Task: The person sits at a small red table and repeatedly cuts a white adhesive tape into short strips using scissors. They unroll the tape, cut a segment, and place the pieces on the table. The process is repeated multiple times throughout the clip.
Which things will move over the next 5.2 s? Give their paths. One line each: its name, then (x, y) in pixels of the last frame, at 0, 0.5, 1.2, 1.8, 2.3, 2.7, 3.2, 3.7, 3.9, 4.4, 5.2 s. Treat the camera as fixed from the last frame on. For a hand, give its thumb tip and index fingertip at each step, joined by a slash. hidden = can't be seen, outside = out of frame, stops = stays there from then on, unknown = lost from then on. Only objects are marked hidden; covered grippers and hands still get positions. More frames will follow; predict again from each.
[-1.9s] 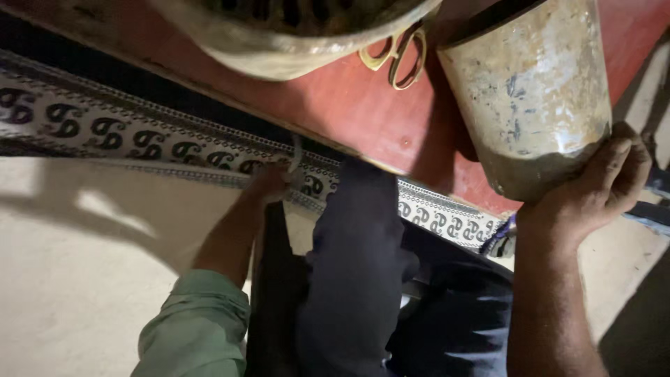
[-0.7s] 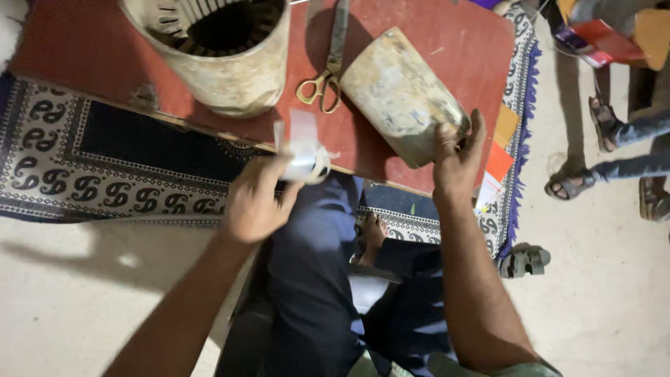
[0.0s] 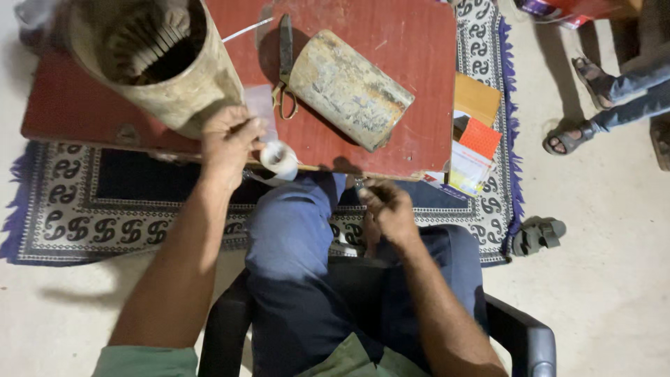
roll of translucent white tape: (276, 157) (318, 136) (343, 187) (364, 216) (375, 239) (372, 252) (371, 252) (371, 245) (372, 252) (380, 249) (378, 261)
short white tie string: (308, 136) (323, 122) (346, 167) (377, 194) (392, 231) (392, 237) (398, 240) (398, 245) (399, 246) (407, 254) (405, 248)
left hand: (259, 122)/(256, 118) (287, 122)/(289, 121) (216, 156)/(262, 153) (360, 219)/(359, 187) (365, 239)/(372, 212) (374, 255)/(384, 223) (383, 259)/(385, 226) (387, 253)/(389, 230) (389, 253)/(392, 233) (395, 270)/(407, 253) (396, 261)/(399, 244)
right hand: (361, 194)/(363, 186) (301, 181)/(322, 138) (332, 212)/(362, 161) (384, 236)/(398, 193) (403, 250)/(403, 224) (398, 244)/(400, 228) (401, 246)/(402, 234) (406, 251)/(408, 248) (406, 260)/(413, 257) (418, 240)/(414, 244) (413, 260)/(416, 239)

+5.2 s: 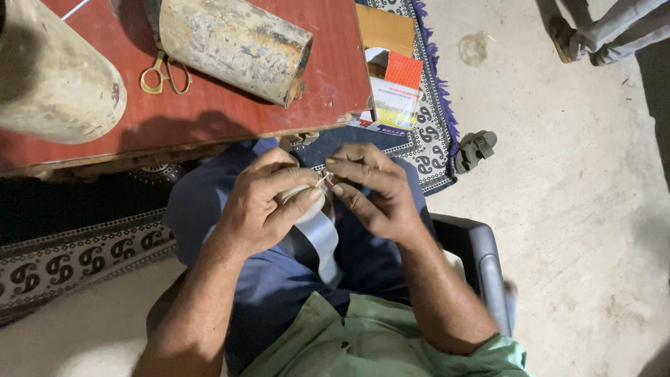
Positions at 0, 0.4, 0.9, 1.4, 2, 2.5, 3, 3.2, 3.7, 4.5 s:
short white tie string: (323, 179) (319, 164) (325, 165) (331, 171) (327, 185) (324, 185) (321, 188) (313, 193) (320, 199) (344, 195)
left hand: (318, 194)/(317, 177) (313, 180)/(311, 169) (317, 187)/(319, 176) (319, 188)/(321, 180) (324, 200)/(324, 185) (318, 195)/(315, 179) (315, 199)/(312, 179) (309, 204)/(306, 184) (313, 203)/(310, 187) (321, 187)/(314, 167)
right hand: (336, 190)/(331, 166) (331, 200)/(330, 162) (331, 191)/(332, 167) (335, 182)/(339, 164) (336, 190)/(335, 191) (342, 198)/(337, 184) (329, 214)/(319, 188) (323, 220)/(316, 192) (325, 174)/(320, 193) (363, 192)/(360, 210)

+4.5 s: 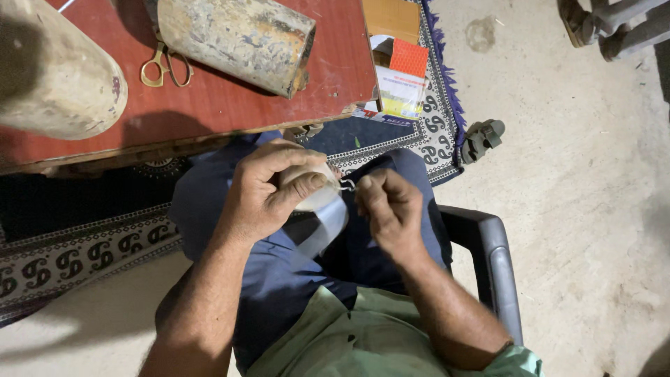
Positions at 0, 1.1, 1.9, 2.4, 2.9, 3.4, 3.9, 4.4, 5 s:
roll of translucent white tape: (309, 187) (201, 139) (79, 137) (93, 126) (105, 124) (116, 121) (108, 123) (84, 128) outside
short white tie string: (347, 185) (228, 106) (160, 64) (124, 82) stops
left hand: (322, 178)/(315, 157) (182, 117)/(183, 103) (18, 115)/(43, 126) (39, 101)/(57, 100) (48, 97)/(60, 92) (93, 100)/(86, 91) (101, 106)/(80, 97) (76, 116)/(51, 108) outside
right hand: (365, 182)/(362, 200) (256, 99)/(261, 120) (179, 64)/(182, 81) unknown

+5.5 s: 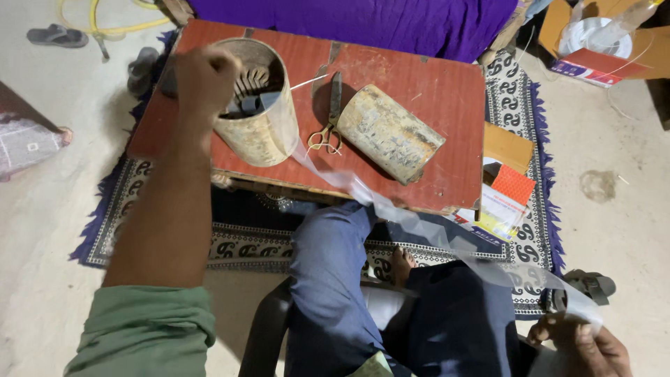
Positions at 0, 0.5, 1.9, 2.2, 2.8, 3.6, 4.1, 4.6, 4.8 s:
short weathered metal cylinder: (389, 134) (389, 134) (386, 139) (383, 139) (379, 149) (367, 157) stops
roll of translucent white tape: (382, 207) (378, 234) (320, 156) (321, 155) (319, 172) (310, 181) stops
left hand: (241, 48)/(241, 53) (397, 278)/(409, 233) (372, 111)/(369, 107) (374, 115)/(372, 112) (358, 136)/(356, 134) (349, 140)/(347, 139) (352, 137)/(350, 137) (350, 140)/(348, 140) (346, 140)/(344, 141)
right hand: (580, 323)/(556, 315) (444, 332)/(445, 316) (393, 185)/(399, 180) (390, 186)/(396, 182) (404, 184)/(411, 174) (399, 196)/(405, 186) (400, 197)/(402, 191) (400, 197)/(402, 192) (407, 186)/(405, 176)

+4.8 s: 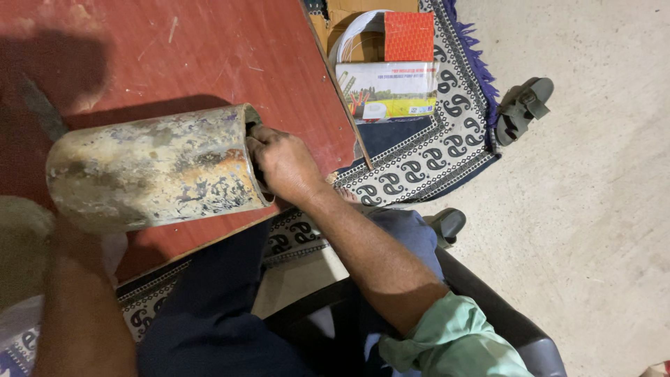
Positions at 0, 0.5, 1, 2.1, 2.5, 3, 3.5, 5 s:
short weathered metal cylinder: (157, 169) (172, 171) (180, 168) (158, 181) stops
roll of translucent white tape: (113, 251) (122, 252) (126, 246) (217, 361) (301, 367) (360, 325) (295, 341) outside
left hand: (131, 146)/(133, 144) (141, 147)/(143, 147) (146, 146)/(150, 146) (240, 345)/(235, 318) outside/(297, 365) (356, 349)/(342, 329) outside/(177, 357) unknown
right hand: (257, 154)/(247, 142) (259, 164)/(257, 153) (258, 165)/(259, 153) (270, 346)/(266, 334) (329, 362)/(309, 341) (361, 339)/(348, 330) (321, 325)/(308, 315) (464, 342)/(444, 323)

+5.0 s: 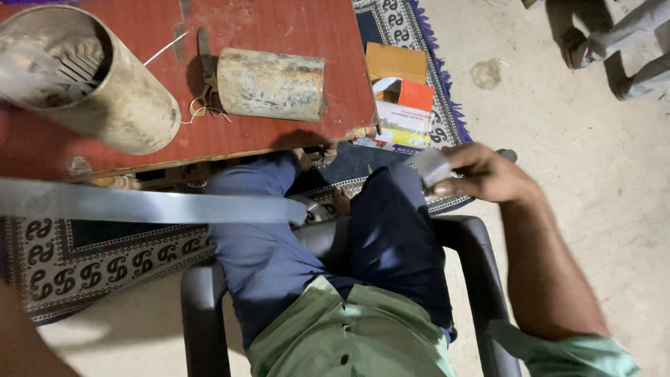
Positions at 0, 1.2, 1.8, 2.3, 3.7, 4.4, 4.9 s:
roll of translucent white tape: (283, 209) (328, 175) (327, 167) (232, 188) (278, 204) (269, 214) (267, 215)
right hand: (428, 196)/(418, 185) (378, 193)/(371, 191) (350, 93)/(336, 94) (331, 124)/(328, 118) (288, 228)/(287, 219) (290, 238)/(298, 236) (286, 244)/(300, 238)

